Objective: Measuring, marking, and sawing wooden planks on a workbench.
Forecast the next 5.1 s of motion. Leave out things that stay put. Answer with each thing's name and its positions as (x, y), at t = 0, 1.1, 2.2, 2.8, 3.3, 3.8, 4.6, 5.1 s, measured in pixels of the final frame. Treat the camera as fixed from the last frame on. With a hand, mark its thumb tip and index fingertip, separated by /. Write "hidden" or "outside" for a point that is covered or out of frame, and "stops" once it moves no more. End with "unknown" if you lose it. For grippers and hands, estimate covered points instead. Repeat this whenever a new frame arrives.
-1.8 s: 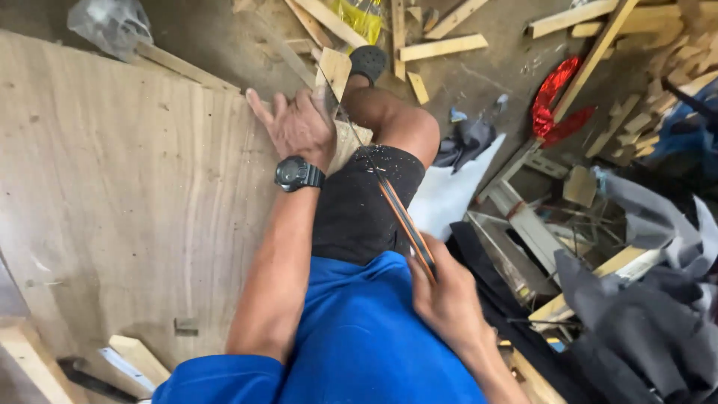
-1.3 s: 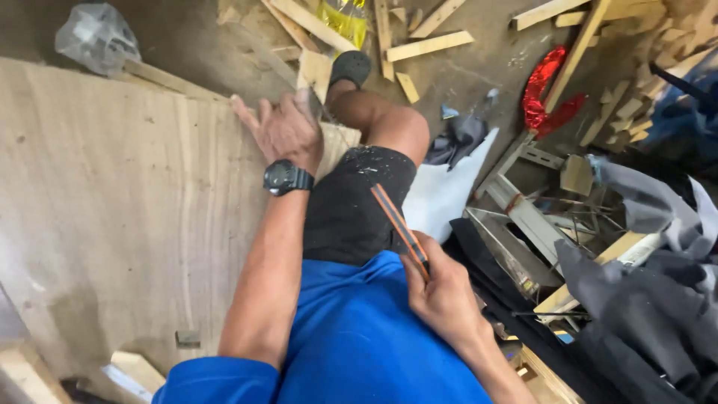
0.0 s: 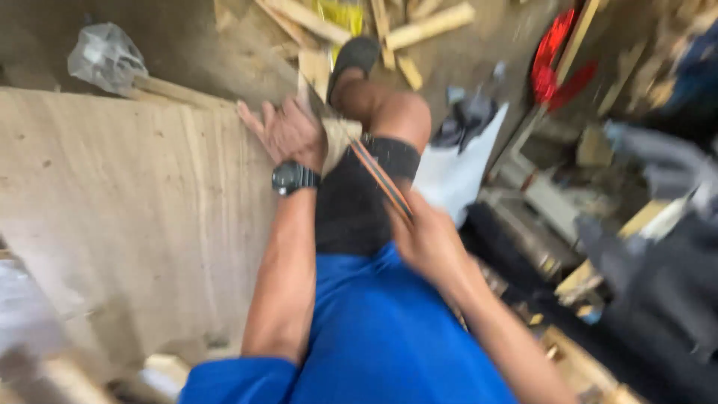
orange-handled hand saw: (355, 146) (334, 133) (396, 106) (481, 179) (491, 196) (497, 155) (479, 158) (499, 168)
long pale wooden plank: (334, 140) (325, 147) (316, 128) (322, 204) (322, 204) (311, 222) hidden hidden
left hand: (298, 94)/(298, 114) (297, 96)/(295, 117) (285, 104)/(279, 104) (325, 119)/(307, 100) (299, 204)/(297, 188) (285, 320)/(265, 311) unknown
right hand: (381, 210)/(382, 195) (373, 195)/(374, 181) (424, 186)/(427, 178) (483, 239)/(483, 242) (487, 250)/(485, 251) (498, 203)/(503, 188) (489, 200)/(487, 200) (500, 214)/(498, 215)

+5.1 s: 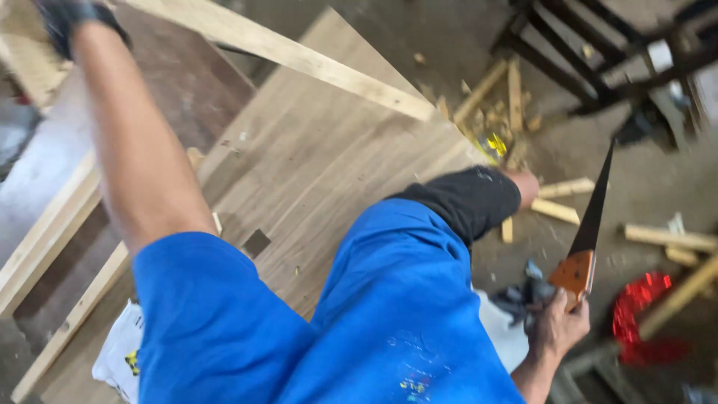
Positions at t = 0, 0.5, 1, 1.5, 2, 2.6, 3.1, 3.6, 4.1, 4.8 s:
orange-handled hand saw: (583, 247) (588, 280) (589, 277) (581, 271) (562, 232) (584, 239) (540, 173) (495, 134) (481, 130) (478, 135)
long pale wooden plank: hidden (285, 109) (333, 125) (356, 121) (370, 116) (358, 113) (353, 107) (368, 105) (379, 115) (382, 117)
right hand: (565, 291)/(561, 295) (561, 324)/(564, 317) (557, 322)/(553, 323) (551, 317)/(547, 326) (544, 287)/(543, 292) (573, 302)/(576, 317) (557, 235)/(560, 228) (521, 176)/(524, 164) (508, 162)/(509, 152) (504, 171)/(507, 157)

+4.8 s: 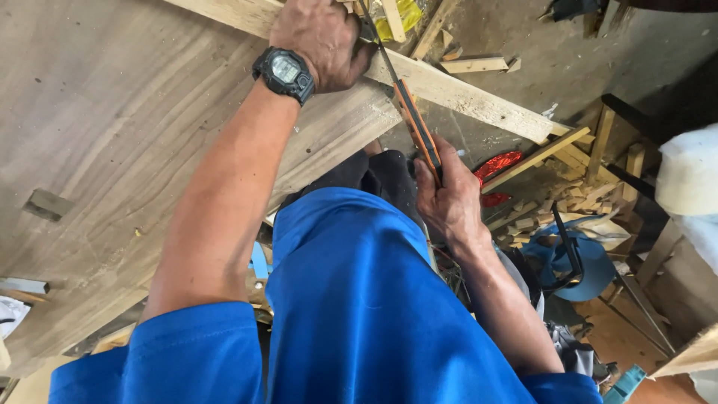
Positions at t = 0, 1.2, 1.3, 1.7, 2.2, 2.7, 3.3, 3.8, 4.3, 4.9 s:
orange-handled hand saw: (399, 85) (404, 80) (413, 109) (393, 45) (388, 64) (384, 64) (426, 167) (426, 171) (419, 159) (376, 49)
long pale wooden plank: (224, 9) outside outside outside (223, 5) (206, 0) outside outside outside outside
left hand: (375, 48)/(341, 39) (377, 43)/(351, 26) (374, 41)/(346, 26) (367, 34)/(336, 37) (360, 31)/(341, 36) (366, 30)/(340, 32) (359, 30)/(336, 57) (362, 34)/(330, 56) (360, 35)/(329, 66) (354, 39)/(334, 49)
right hand: (421, 165)/(430, 137) (426, 165)/(433, 141) (438, 190)/(443, 162) (416, 140)/(425, 133) (410, 154)/(417, 132) (409, 150)/(419, 134) (440, 233)/(447, 206) (435, 235)/(441, 214) (435, 222)/(440, 206) (402, 138)/(406, 121)

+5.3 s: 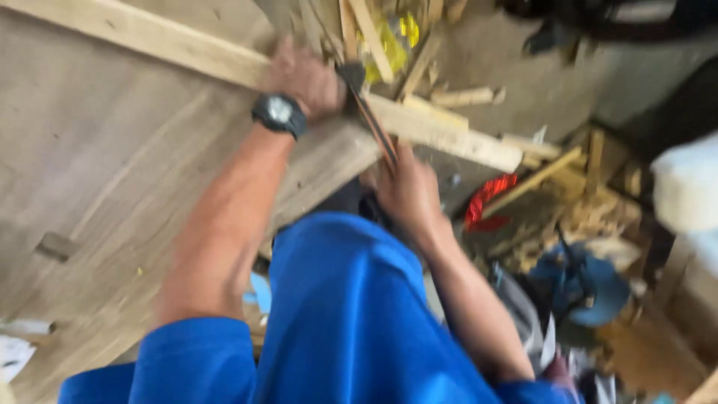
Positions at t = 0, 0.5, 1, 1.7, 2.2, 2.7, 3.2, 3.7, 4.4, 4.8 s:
orange-handled hand saw: (359, 99) (358, 102) (411, 189) (374, 129) (396, 175) (414, 211) (402, 190) (381, 157) (404, 203) (394, 181)
long pale wooden plank: (168, 42) (177, 51) (178, 44) (182, 49) (184, 54) (179, 39) (170, 41) (164, 47) (178, 54) (182, 56)
left hand: (338, 85)/(319, 102) (338, 84)/(324, 93) (341, 79)/(316, 102) (338, 81)/(321, 86) (340, 82)/(320, 86) (338, 76)/(314, 94) (339, 82)/(315, 99) (337, 79)/(316, 92) stops
right hand: (391, 182)/(395, 176) (385, 172)/(389, 157) (431, 259)/(434, 230) (399, 202)/(398, 186) (416, 236)/(416, 220) (431, 266)/(431, 244) (419, 256)/(422, 241) (406, 224)/(408, 210) (424, 261)/(427, 229) (413, 239)/(413, 214)

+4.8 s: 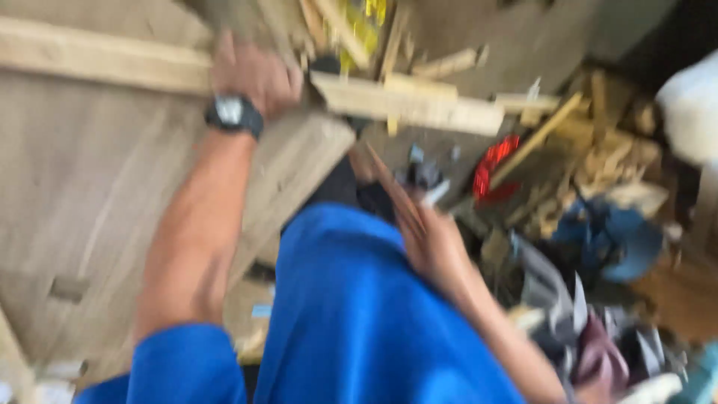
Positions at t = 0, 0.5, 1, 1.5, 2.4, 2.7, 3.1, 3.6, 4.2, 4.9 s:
orange-handled hand saw: (370, 155) (397, 196) (391, 186) (370, 158) (338, 102) (339, 111) (358, 146) (335, 108) (325, 84) (330, 102)
long pale wooden plank: (129, 61) (112, 45) (106, 46) (111, 56) (117, 40) (123, 49) (116, 61) (114, 45) (121, 38) (115, 51)
left hand: (297, 60)/(273, 75) (292, 55)/(267, 83) (292, 55)/(265, 87) (291, 59)/(273, 87) (295, 57)/(272, 66) (291, 55)/(267, 80) (291, 58)/(267, 77) (292, 53)/(267, 76) (292, 57)/(269, 67) (288, 55)/(269, 61)
right hand: (399, 211)/(395, 186) (420, 246)/(417, 225) (416, 240)/(415, 218) (402, 212)/(397, 193) (377, 185)/(378, 155) (378, 184)/(385, 172) (392, 210)/(394, 198) (371, 177)/(382, 181) (354, 151)/(360, 144) (369, 177)/(375, 164)

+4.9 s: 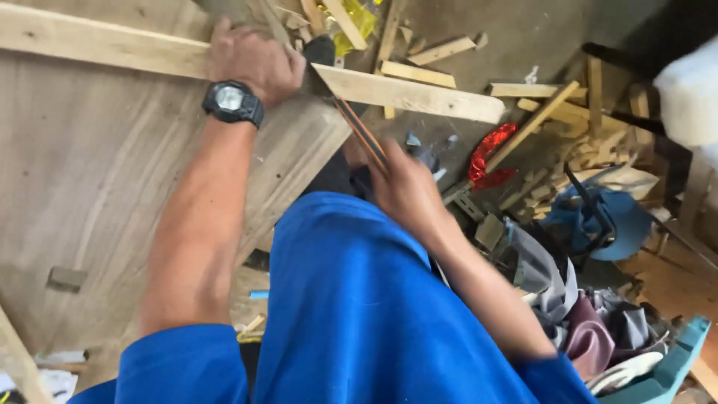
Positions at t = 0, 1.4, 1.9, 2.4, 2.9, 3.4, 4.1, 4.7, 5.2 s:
orange-handled hand saw: (339, 103) (326, 87) (319, 80) (392, 171) (383, 159) (361, 136) (382, 164) (392, 172) (383, 170)
long pale wooden plank: (123, 47) (115, 42) (100, 44) (121, 37) (121, 42) (112, 51) (127, 50) (116, 36) (125, 54)
left hand: (297, 55)/(277, 60) (295, 50)/(270, 59) (292, 42)/(271, 54) (291, 45)/(271, 66) (296, 46)/(270, 68) (287, 44)/(267, 60) (285, 41)/(265, 60) (284, 45)/(266, 61) (282, 45)/(261, 66)
right hand: (376, 178)/(382, 165) (357, 147)/(365, 142) (349, 139)/(362, 132) (425, 238)/(423, 214) (409, 215)/(408, 196) (399, 197)/(400, 181) (408, 211)/(406, 193) (422, 232)/(422, 213) (416, 219)/(415, 204)

